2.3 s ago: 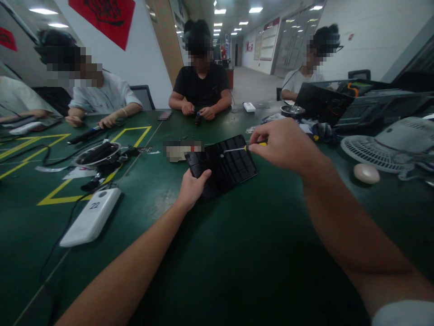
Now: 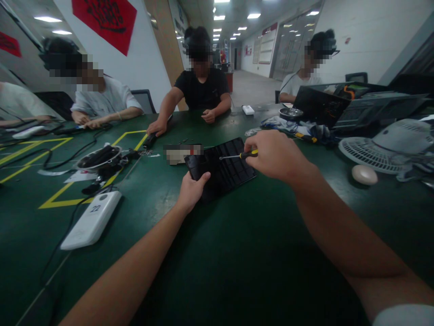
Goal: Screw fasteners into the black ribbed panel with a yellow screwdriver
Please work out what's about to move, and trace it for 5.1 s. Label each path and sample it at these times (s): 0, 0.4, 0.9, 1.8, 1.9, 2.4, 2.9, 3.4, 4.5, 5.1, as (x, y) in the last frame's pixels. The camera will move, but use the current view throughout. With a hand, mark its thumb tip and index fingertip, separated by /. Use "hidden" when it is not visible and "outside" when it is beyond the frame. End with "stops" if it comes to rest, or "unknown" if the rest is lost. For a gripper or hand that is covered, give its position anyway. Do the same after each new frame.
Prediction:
right hand: (250, 156)/(246, 154) (249, 151)/(247, 152) (246, 149)/(245, 149) (246, 154)/(245, 155) (249, 157)/(245, 154) (248, 153)/(245, 154) (244, 153)/(245, 159) (246, 147)/(245, 150) (249, 155)/(247, 153) (253, 156)/(253, 154)

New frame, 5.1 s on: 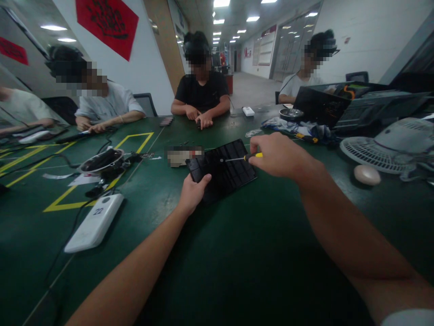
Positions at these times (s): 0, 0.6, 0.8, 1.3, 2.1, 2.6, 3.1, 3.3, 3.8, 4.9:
right hand: (254, 158)/(254, 156) (255, 154)/(248, 150) (255, 154)/(246, 151) (254, 154)/(245, 152) (249, 156)/(250, 154) (253, 158)/(246, 154) (255, 157)/(247, 154) (254, 157)/(246, 153) (253, 157)/(246, 153) (252, 161)/(246, 158)

